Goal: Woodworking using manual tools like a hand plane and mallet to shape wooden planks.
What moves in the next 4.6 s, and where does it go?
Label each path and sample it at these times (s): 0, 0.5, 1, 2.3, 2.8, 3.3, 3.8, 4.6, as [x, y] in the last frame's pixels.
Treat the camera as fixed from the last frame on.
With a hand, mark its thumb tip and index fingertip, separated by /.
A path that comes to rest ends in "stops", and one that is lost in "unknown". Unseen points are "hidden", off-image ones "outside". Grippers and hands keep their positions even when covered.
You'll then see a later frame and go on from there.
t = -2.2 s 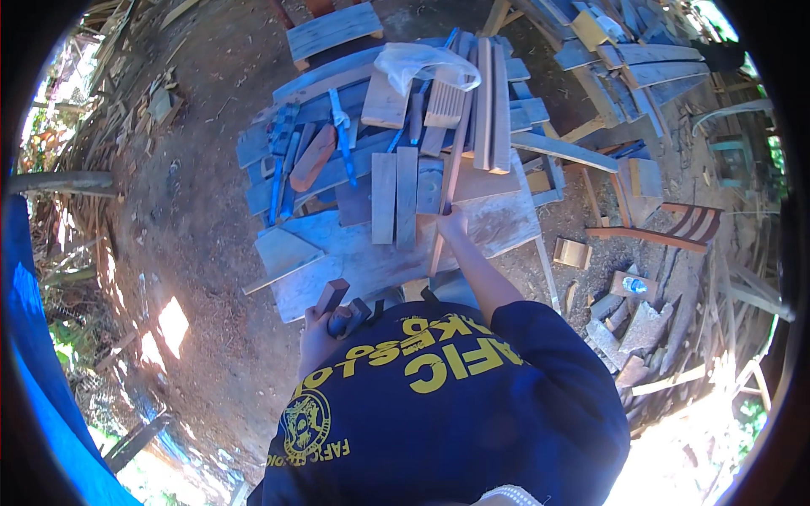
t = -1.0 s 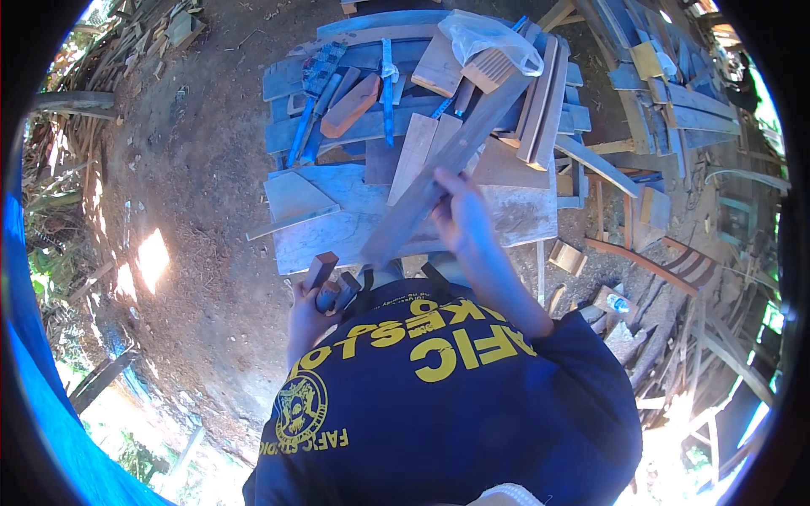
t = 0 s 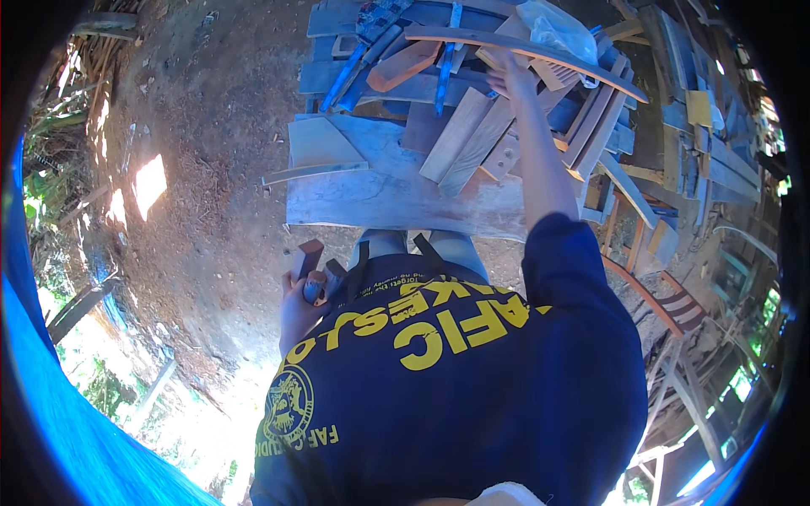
short flat wooden plank: [477, 145] [483, 146] [495, 161] [480, 61] [453, 74] [434, 44] [427, 52] [427, 52]
short flat wooden plank: [454, 134] [454, 134] [454, 134] [454, 134] [454, 134] [454, 134] [461, 136] [585, 118]
wooden block with drilled holes: [504, 154] [519, 144] hidden [488, 32] [488, 48] [479, 69] stops
reddish wooden block mallet: [308, 259] [311, 237] [296, 239] [293, 265] [295, 248] [297, 242] [294, 234] [352, 198]
chisel with wooden handle: [314, 288] [313, 266] [301, 265] [299, 289] [300, 273] [302, 267] [297, 260] [356, 225]
wooden hand plane body: [333, 277] [336, 260] [321, 258] [316, 280] [319, 265] [320, 258] [317, 254] [368, 228]
left hand: [330, 303]/[313, 282] [324, 285]/[312, 256] [313, 282]/[299, 254] [313, 305]/[297, 284] [314, 292]/[300, 266] [315, 286]/[300, 261] [309, 278]/[295, 255] [358, 242]/[354, 217]
right hand: [501, 58]/[504, 65] [472, 146]/[517, 133] [495, 139]/[522, 137] [471, 53]/[510, 39] [457, 53]/[473, 30] [429, 70]/[452, 50] [444, 146]/[486, 139] [547, 161]/[558, 162]

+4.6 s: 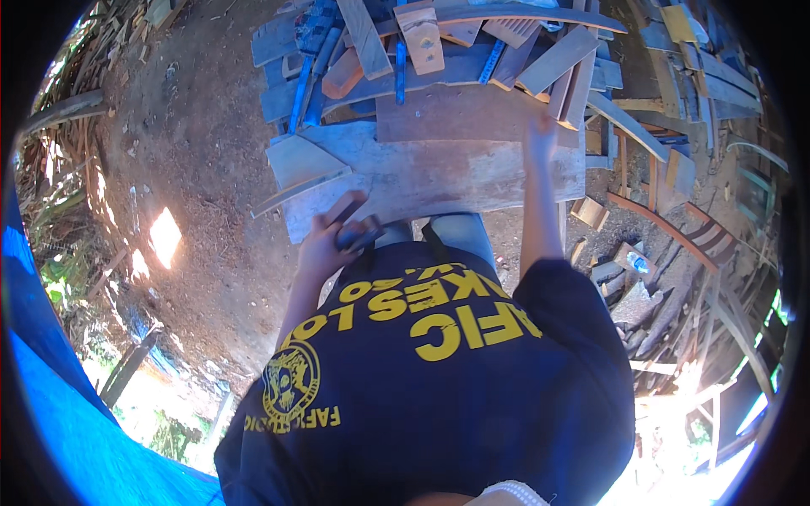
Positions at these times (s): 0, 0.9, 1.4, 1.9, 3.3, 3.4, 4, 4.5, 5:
wooden block with drilled holes: [420, 37] [420, 37] [420, 37] [420, 37] [503, 104] [532, 140] [472, 179] [456, 168] [456, 168]
reddish wooden block mallet: [342, 210] [445, 161] [466, 158] [526, 164] [509, 130] [507, 127] [507, 127] [528, 154] hidden
chisel with wooden handle: [352, 235] [430, 185] [435, 186] [430, 194] [401, 176] [409, 153] [387, 187] [422, 221] [524, 167]
wooden hand plane body: [364, 235] [453, 179] [464, 180] [448, 184] [422, 152] [433, 132] [445, 114] stops
left hand: [358, 251]/[348, 229] [452, 190]/[453, 174] [453, 195]/[462, 173] [445, 190]/[448, 175] [415, 168]/[414, 152] [426, 148]/[426, 132] [405, 179]/[404, 165] [446, 212]/[438, 204] [551, 175]/[553, 157]
right hand: [529, 117]/[541, 114] [475, 153]/[478, 148] [490, 167]/[489, 152] [552, 173]/[555, 158] [506, 132]/[521, 102] [534, 161]/[549, 135] [486, 191]/[484, 167] [519, 158]/[520, 143] [549, 186]/[560, 157]

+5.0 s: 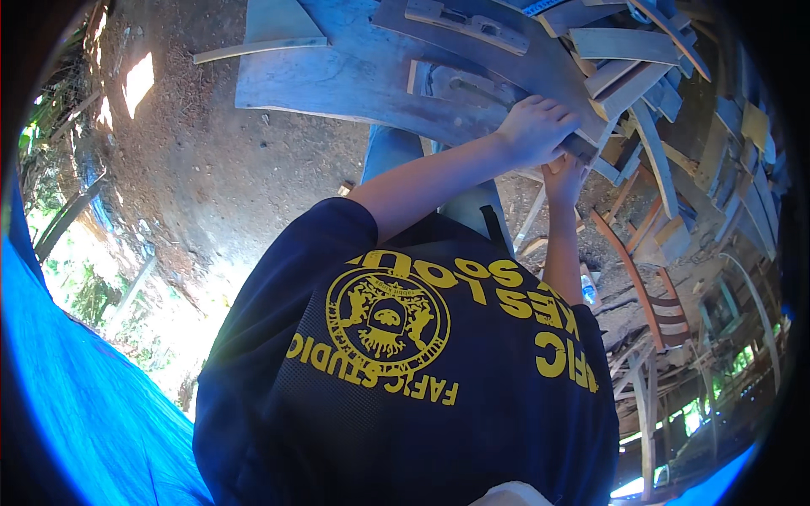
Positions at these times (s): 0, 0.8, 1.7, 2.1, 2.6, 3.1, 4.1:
right hand: [546, 164]/[574, 142] [527, 165]/[551, 145] [521, 166]/[552, 139] [524, 163]/[550, 144] [526, 164]/[546, 146] [526, 163]/[543, 145] [529, 163]/[540, 147]

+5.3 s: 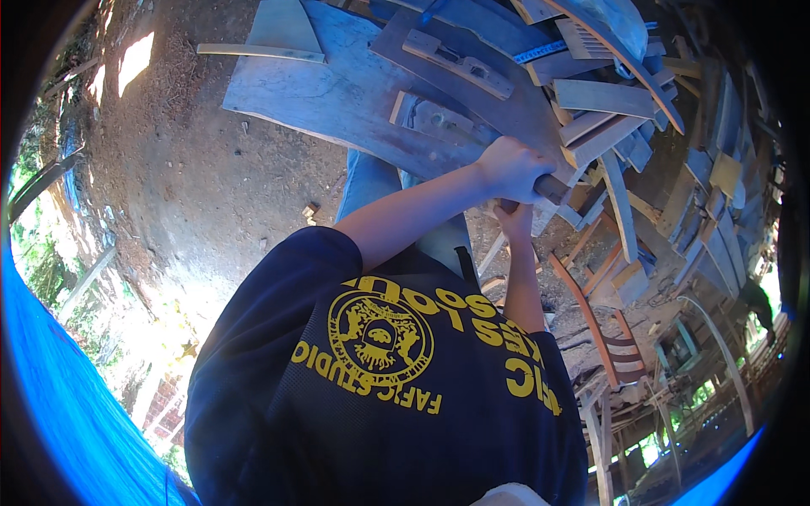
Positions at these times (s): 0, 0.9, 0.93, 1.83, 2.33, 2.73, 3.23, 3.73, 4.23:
reddish wooden block mallet: [508, 205] [604, 250] [574, 217] [618, 280] [555, 239] [594, 245] [608, 284] [585, 272] [578, 260]
chisel with wooden handle: [510, 163] [514, 161] [514, 161] [510, 162] [506, 163] [504, 161] [495, 157] [510, 164] [509, 142]
left hand: [540, 191]/[540, 177] [545, 188]/[539, 175] [545, 189]/[539, 176] [545, 187]/[536, 176] [536, 191]/[530, 179] [533, 185]/[526, 174] [517, 190]/[520, 176] [538, 198]/[542, 179] [544, 161]/[544, 148]
right hand: [498, 204]/[512, 188] [562, 247]/[561, 241] [545, 236]/[545, 235] [588, 272]/[582, 262] [542, 258]/[533, 252] [576, 258]/[564, 255] [597, 282]/[583, 272] [578, 278]/[568, 266] [569, 267]/[559, 255]

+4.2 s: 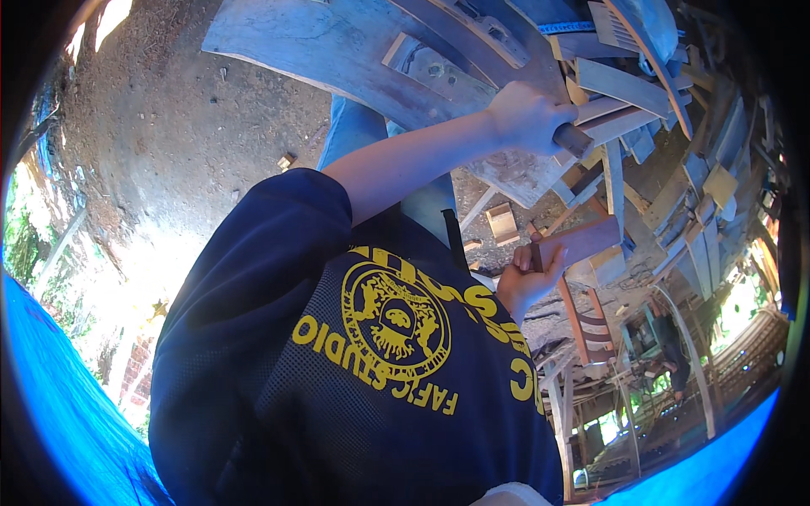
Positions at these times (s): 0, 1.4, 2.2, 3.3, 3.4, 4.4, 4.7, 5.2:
reddish wooden block mallet: [576, 243] [579, 227] [705, 205] [629, 162] [674, 204] [626, 150] [645, 205] [580, 211]
chisel with wooden handle: [523, 110] [528, 86] [534, 87] [530, 79] [535, 83] [524, 87] [512, 108] [465, 131]
left hand: [557, 137]/[559, 124] [578, 106]/[569, 83] [583, 109]/[569, 92] [571, 96]/[563, 79] [574, 100]/[567, 85] [556, 103]/[554, 88] [549, 138]/[547, 119] [487, 185]/[498, 166]
right hand: [567, 249]/[556, 234] [572, 236]/[555, 223] [677, 214]/[663, 204] [625, 182]/[620, 186] [662, 204]/[652, 205] [642, 175]/[623, 182] [647, 229]/[633, 225] [576, 242]/[563, 218]

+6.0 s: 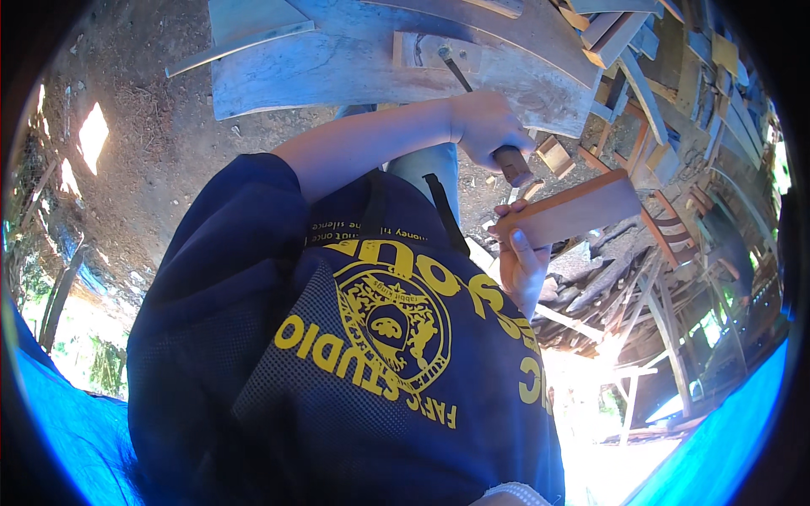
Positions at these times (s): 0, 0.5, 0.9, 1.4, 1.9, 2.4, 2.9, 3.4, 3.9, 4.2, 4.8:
reddish wooden block mallet: [568, 211] [549, 245] [543, 240] [542, 232] [516, 201] [559, 283] [508, 206] [557, 272] [498, 199] [554, 240] [543, 207]
left hand: [502, 168]/[513, 153] [490, 172]/[502, 159] [488, 173]/[497, 161] [483, 174]/[493, 161] [490, 164]/[498, 149] [487, 169]/[498, 158] [487, 171]/[497, 160] [482, 164]/[489, 154] [478, 163]/[482, 152] [495, 160]/[500, 150] [478, 171]/[489, 155]
right hand: [515, 232]/[526, 199] [490, 250]/[527, 215] [488, 245]/[517, 216] [487, 239]/[514, 211] [487, 215]/[513, 206] [499, 232]/[510, 228] [461, 225]/[462, 215] [527, 297]/[529, 275] [489, 218]/[496, 212] [544, 240]/[543, 237] [532, 220]/[530, 211]

